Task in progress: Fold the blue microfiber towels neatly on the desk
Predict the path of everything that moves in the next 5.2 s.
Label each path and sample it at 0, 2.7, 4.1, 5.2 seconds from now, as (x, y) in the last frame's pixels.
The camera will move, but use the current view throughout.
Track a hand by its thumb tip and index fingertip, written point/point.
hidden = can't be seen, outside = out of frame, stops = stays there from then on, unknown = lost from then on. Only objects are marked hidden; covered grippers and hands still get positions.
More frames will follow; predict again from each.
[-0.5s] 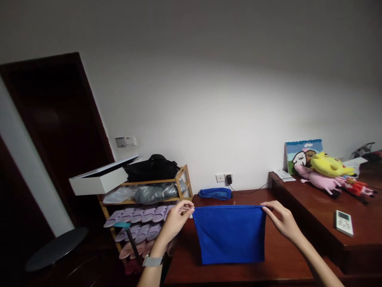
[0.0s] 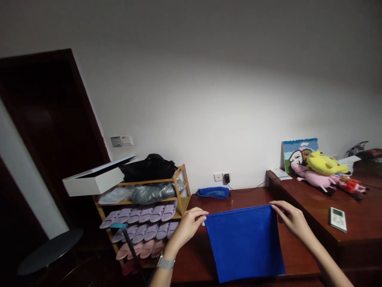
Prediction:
blue microfiber towel: (245, 243) (235, 247) stops
left hand: (206, 216)/(210, 215) (214, 251)/(217, 249) (217, 223)/(215, 215) (237, 223)/(237, 215)
right hand: (274, 208)/(270, 205) (249, 221)/(250, 214) stops

